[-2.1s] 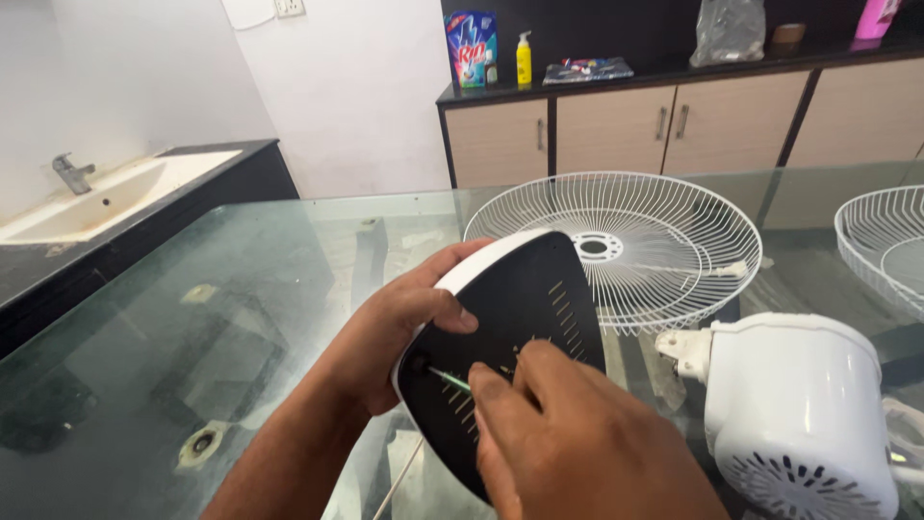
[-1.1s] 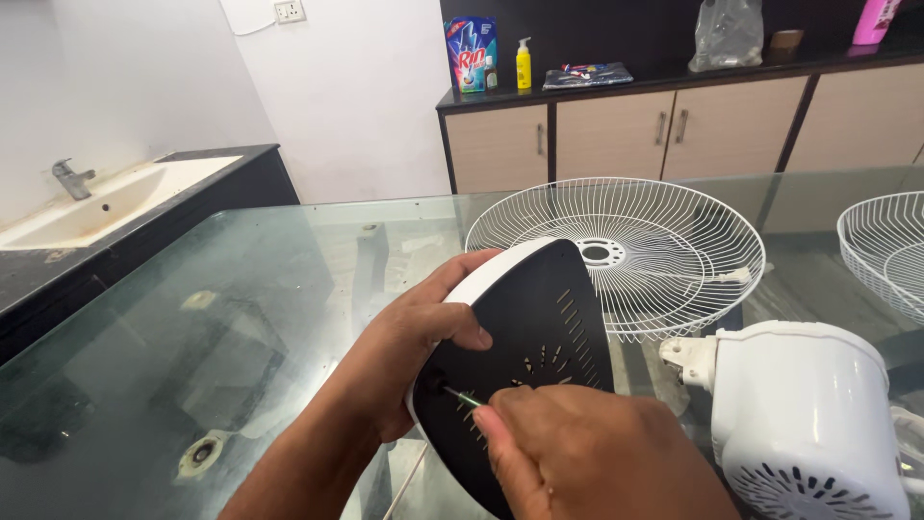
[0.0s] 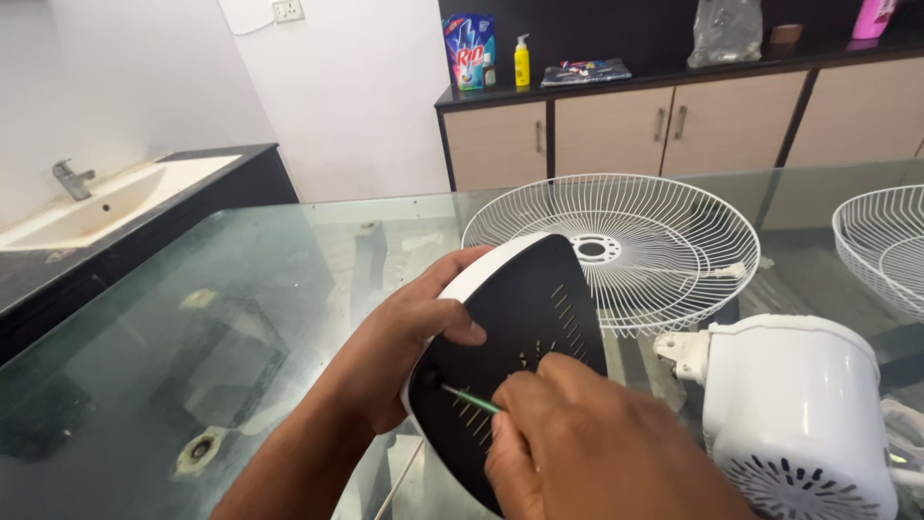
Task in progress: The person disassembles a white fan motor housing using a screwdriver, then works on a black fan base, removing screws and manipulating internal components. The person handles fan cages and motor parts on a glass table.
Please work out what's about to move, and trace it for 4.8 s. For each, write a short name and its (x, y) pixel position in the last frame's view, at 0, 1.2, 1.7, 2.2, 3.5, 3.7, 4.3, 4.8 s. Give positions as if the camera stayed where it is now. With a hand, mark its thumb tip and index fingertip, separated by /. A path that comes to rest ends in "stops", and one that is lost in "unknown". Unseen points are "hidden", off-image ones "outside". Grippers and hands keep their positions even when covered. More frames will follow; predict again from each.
black and white fan base: (507, 344) (507, 348) (506, 355) (503, 352) (503, 343) (498, 335) (501, 322) (500, 324)
green screwdriver: (491, 409) (473, 410) (465, 399) (473, 400) (470, 399) (479, 396) (516, 406) (535, 407)
left hand: (468, 327)/(506, 259) (467, 329)/(506, 262) (469, 333)/(507, 262) (466, 332)/(504, 261) (464, 361)/(504, 265) (459, 356)/(500, 264) (465, 340)/(488, 254) (469, 338)/(482, 255)
right hand: (499, 427)/(516, 416) (496, 443)/(512, 451) (502, 454)/(482, 395) (489, 434)/(504, 415) (501, 414)/(520, 398) (495, 398)/(506, 383) (471, 399)/(489, 352) (502, 418)/(506, 383)

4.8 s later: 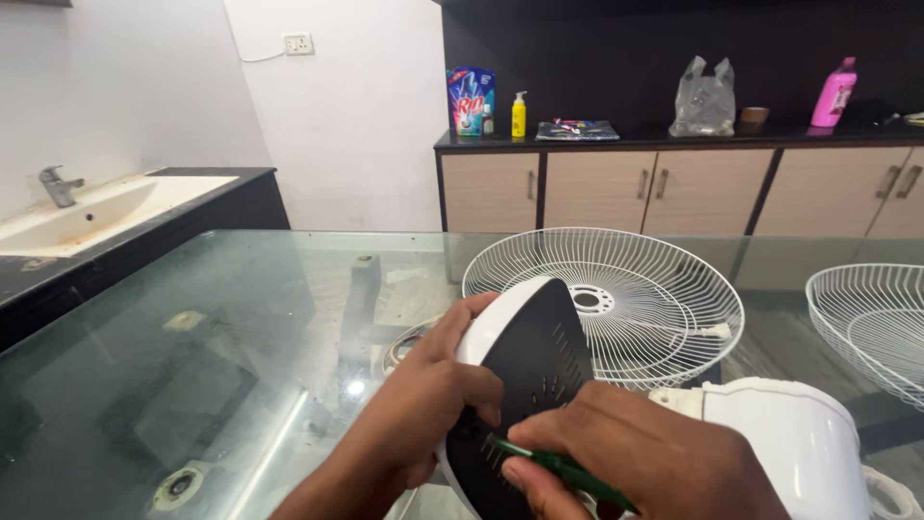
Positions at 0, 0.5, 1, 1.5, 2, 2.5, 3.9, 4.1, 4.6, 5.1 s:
green screwdriver: (559, 468) (502, 444) (502, 441) (538, 459) (541, 451) (546, 465) (537, 454) (543, 456) (508, 445) (535, 454)
left hand: (495, 395)/(502, 311) (484, 387)/(492, 307) (483, 387)/(487, 307) (481, 389)/(488, 310) (479, 390)/(488, 311) (483, 391)/(489, 306) (476, 393)/(492, 305) stops
right hand: (526, 478)/(531, 441) (528, 456)/(532, 449) (536, 454)/(548, 450) (518, 472)/(525, 448) (520, 471)/(525, 428) (530, 459)/(521, 417) (535, 455)/(530, 421) (526, 468)/(520, 435) (525, 456)/(520, 425) (513, 469)/(523, 430)

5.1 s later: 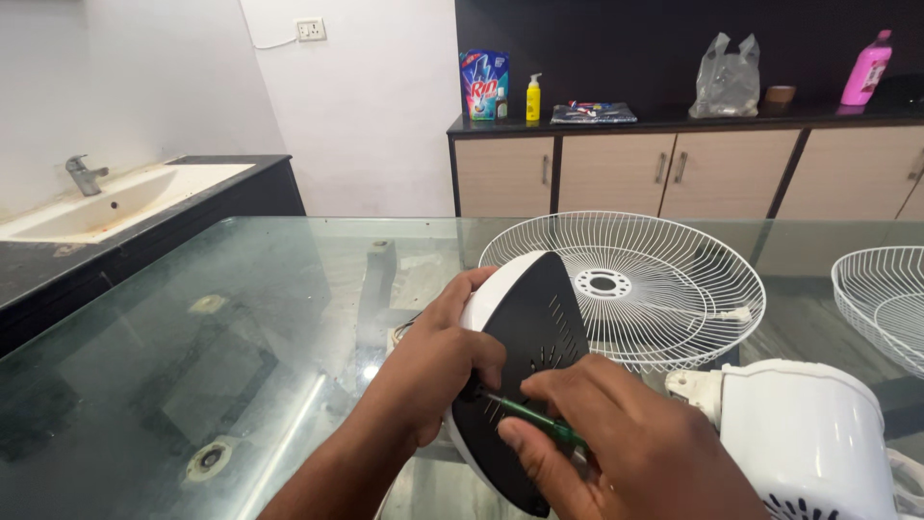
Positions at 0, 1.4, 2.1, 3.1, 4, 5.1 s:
green screwdriver: (550, 426) (572, 416) (574, 427) (532, 409) (530, 420) (544, 430)
right hand: (529, 440)/(538, 404) (551, 428)/(551, 379) (552, 443)/(542, 397) (549, 423)/(546, 394) (537, 435)/(529, 404) (538, 448)/(536, 413)

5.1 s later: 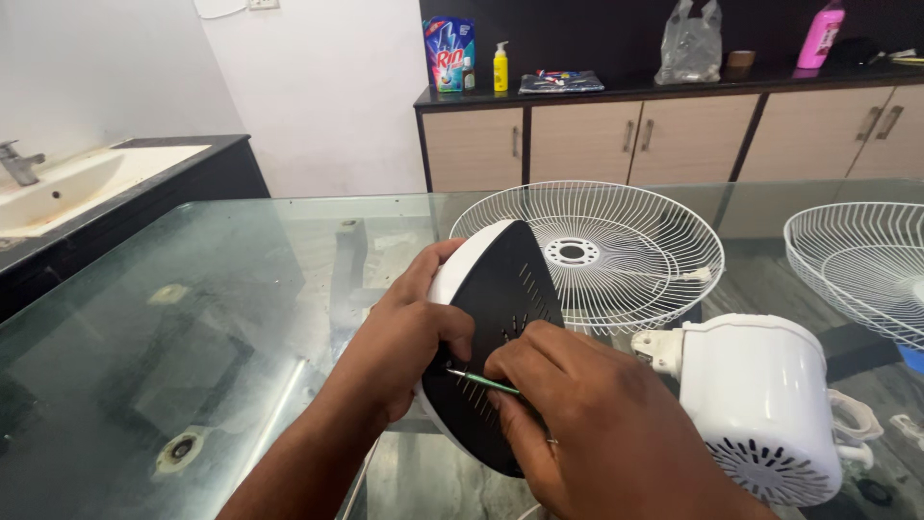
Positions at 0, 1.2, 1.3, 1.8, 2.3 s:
black and white fan base: (495, 329) (491, 321) (492, 322) (496, 300) (498, 344)
green screwdriver: (508, 390) (484, 391) (477, 388) hidden hidden
left hand: (461, 339)/(477, 252) (458, 332)/(474, 250) (461, 329)/(473, 249) (475, 316)/(466, 247) (477, 287)/(423, 253)
right hand: (503, 408)/(500, 374) (462, 401)/(474, 362) (458, 401)/(469, 359) (445, 395)/(469, 357) unknown

